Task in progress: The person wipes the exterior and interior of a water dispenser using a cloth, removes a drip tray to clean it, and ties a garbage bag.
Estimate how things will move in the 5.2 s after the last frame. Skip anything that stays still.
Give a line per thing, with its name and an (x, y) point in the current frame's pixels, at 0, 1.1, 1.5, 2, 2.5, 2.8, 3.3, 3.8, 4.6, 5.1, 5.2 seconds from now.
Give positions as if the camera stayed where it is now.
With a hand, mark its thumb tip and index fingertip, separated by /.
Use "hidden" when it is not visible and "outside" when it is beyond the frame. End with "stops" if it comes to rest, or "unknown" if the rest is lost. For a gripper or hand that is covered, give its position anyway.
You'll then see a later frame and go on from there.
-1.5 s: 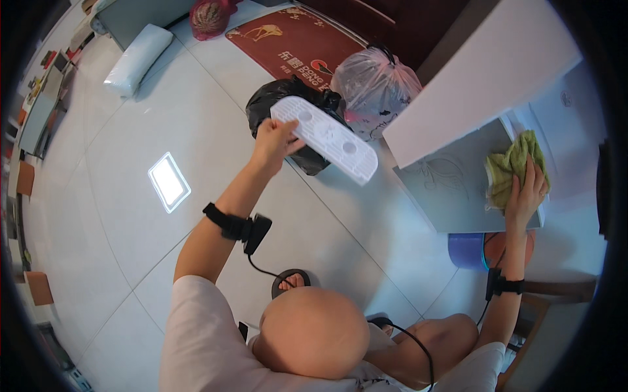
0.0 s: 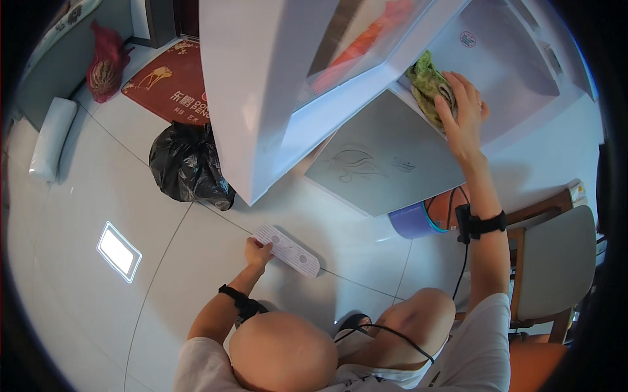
white drip tray: (289, 251) (249, 265) stops
green cloth: (430, 90) (400, 117) (382, 133) stops
black garbage bag: (189, 165) (205, 169) (210, 184) (230, 223) (227, 229) (228, 227) (224, 222) (221, 221) (215, 217) (215, 211) (215, 210)
left hand: (272, 243)/(261, 241) (196, 137)/(192, 122) (201, 174)/(199, 167) (199, 200)/(202, 189) (203, 213)/(201, 206) (198, 215)/(195, 211) (199, 214)/(195, 212) (188, 209)/(184, 209) (185, 205)/(185, 202) (183, 206)/(183, 200) (190, 207)/(186, 196)
right hand: (438, 99)/(445, 78) (230, 156)/(233, 150) (210, 161)/(217, 162) (200, 183)/(201, 185) (205, 196)/(213, 193) (205, 213)/(209, 207) (211, 212)/(211, 208) (211, 213)/(212, 210) (206, 202)/(203, 199) (220, 172)/(220, 180) (212, 190)/(208, 175)

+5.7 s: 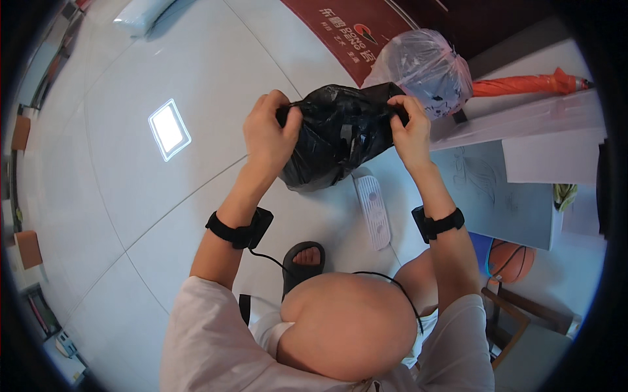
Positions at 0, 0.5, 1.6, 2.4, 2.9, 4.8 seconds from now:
white drip tray: (374, 212) (374, 212) (362, 88) (392, 167) (376, 173) (374, 197)
black garbage bag: (339, 135) (347, 127) (315, 146) (295, 146) (297, 146) (329, 137)
left hand: (297, 112)/(288, 105) (250, 107)/(250, 117) (299, 165)/(298, 150) (276, 172)/(261, 133) (276, 171)/(264, 134) (282, 133)/(288, 129)
right hand: (396, 114)/(395, 102) (378, 189)/(393, 174) (348, 96)/(372, 66) (353, 177)/(400, 122) (343, 184)/(395, 138) (353, 83)/(350, 72)

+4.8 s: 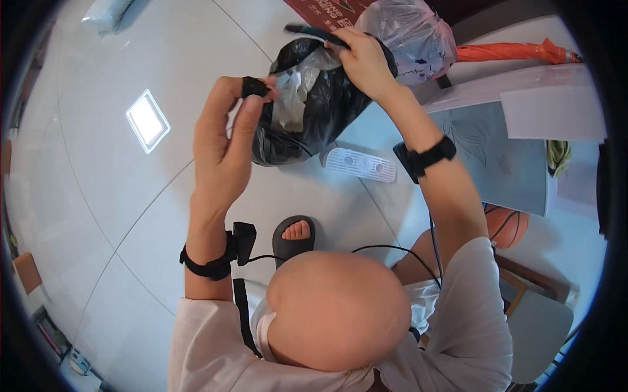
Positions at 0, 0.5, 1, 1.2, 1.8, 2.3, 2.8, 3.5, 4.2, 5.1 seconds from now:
white drip tray: (359, 165) (359, 165) (359, 165) (359, 165) (359, 165) (359, 165) (359, 165) (366, 173) (488, 156) (541, 163)
green cloth: (558, 157) (558, 157) (558, 157) (558, 157) (558, 157) (558, 157) (558, 157) (558, 157) (576, 169) (577, 201)
black garbage bag: (309, 103) (313, 116) (317, 114) (312, 113) (314, 103) (333, 56) (346, 69) stops
left hand: (257, 100)/(264, 96) (324, 91)/(338, 62) (304, 85)/(316, 72) (313, 93)/(324, 93) (247, 95)/(248, 96) (297, 3)/(292, 5) (336, 59)/(334, 46) (337, 184)/(347, 160) (480, 194)/(470, 150) (528, 159)/(535, 171)
right hand: (333, 49)/(329, 39) (318, 74)/(311, 81) (342, 99)/(325, 89) (342, 95)/(320, 86) (380, 91)/(378, 99) (394, 50)/(390, 55) (458, 188)/(446, 189) (432, 266)/(424, 265) (547, 158)/(559, 150) (550, 194)/(565, 187)

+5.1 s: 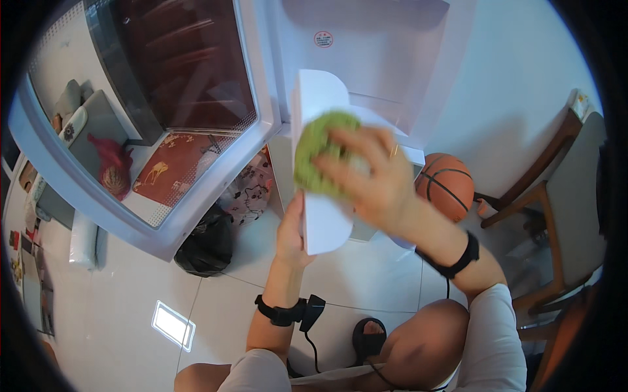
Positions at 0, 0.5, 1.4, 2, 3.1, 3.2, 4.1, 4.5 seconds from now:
white drip tray: (324, 162) (285, 164) (311, 179) (326, 201) (286, 203) (285, 200) (303, 188) (293, 181)
green cloth: (326, 152) (279, 219) (307, 222) (305, 159) (312, 210) (315, 219) (354, 245) (361, 225)
left hand: (290, 191)/(325, 177) (258, 203)/(285, 182) (281, 218)/(319, 200) (318, 238)/(326, 219) (286, 236)/(289, 211) (288, 230)/(283, 206) (333, 236)/(294, 210) (326, 211)/(307, 186)
right hand: (344, 176)/(324, 157) (305, 242)/(281, 230) (338, 239)/(318, 231) (347, 159)/(322, 136) (304, 206)/(311, 187) (309, 217)/(316, 197) (351, 232)/(347, 214) (353, 224)/(367, 197)

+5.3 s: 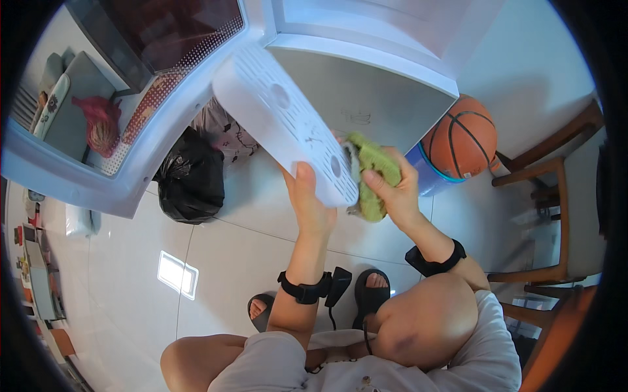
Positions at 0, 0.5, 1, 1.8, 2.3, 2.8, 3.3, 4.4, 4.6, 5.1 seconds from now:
white drip tray: (292, 132) (337, 125) (349, 97) (369, 111) (385, 33) (376, 23) (372, 18) stops
green cloth: (373, 174) (354, 177) (413, 140) (419, 158) (416, 104) (404, 85) (450, 104) (430, 105) (358, 94) (313, 87)
left hand: (290, 164)/(302, 128) (310, 159)/(342, 138) (326, 110)/(330, 92) (358, 94)/(371, 65) (375, 66)/(369, 3) (346, 36)/(341, 17) (347, 24)/outside (284, 98)/(279, 90) (268, 102)/(263, 96) (260, 78)/(258, 68)
right hand: (363, 177)/(366, 155) (367, 190)/(356, 173) (415, 161)/(417, 130) (448, 92)/(399, 101) (452, 56)/(401, 56) (438, 45)/(389, 44) (461, 80)/(460, 66) (428, 119)/(430, 93) (358, 118)/(350, 92) (311, 112)/(296, 95)

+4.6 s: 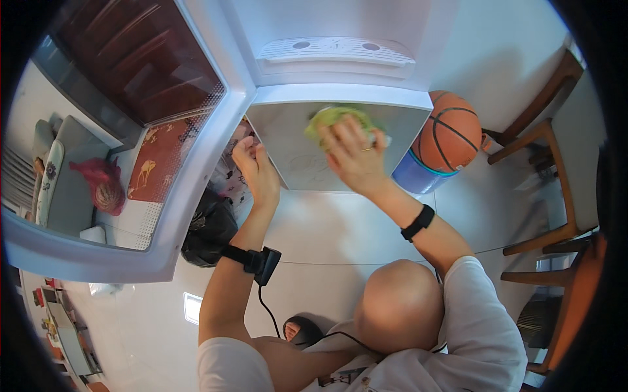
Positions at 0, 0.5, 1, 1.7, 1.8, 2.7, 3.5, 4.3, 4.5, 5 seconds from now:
green cloth: (339, 125) (297, 126) (328, 181) (344, 180) (339, 175) (422, 170) (424, 207) (379, 240) (353, 181) (395, 122)
windowed water dispenser door: (113, 127) (113, 127) (113, 127) (113, 127) (113, 127) (113, 127) outside (335, 2) stops
grey patterned dispenser cabinet door: (334, 147) (334, 147) (334, 147) (334, 147) (334, 147) (334, 147) (334, 147) (285, 187) (260, 193) (244, 191)
left hand: (259, 147)/(253, 142) (246, 128)/(242, 117) (246, 121)/(252, 110) (255, 121)/(262, 116) (267, 119)/(261, 113) (160, 155)/(193, 112) (309, 147)/(277, 109) (324, 222)/(304, 187) (260, 246)/(238, 181) (220, 245)/(202, 202)
right hand: (343, 147)/(331, 126) (300, 150)/(283, 137) (330, 195)/(319, 188) (344, 194)/(332, 186) (341, 190)/(326, 182) (429, 172)/(422, 132) (436, 212)/(415, 171) (395, 248)/(355, 219) (370, 180)/(360, 132) (405, 113)/(391, 83)

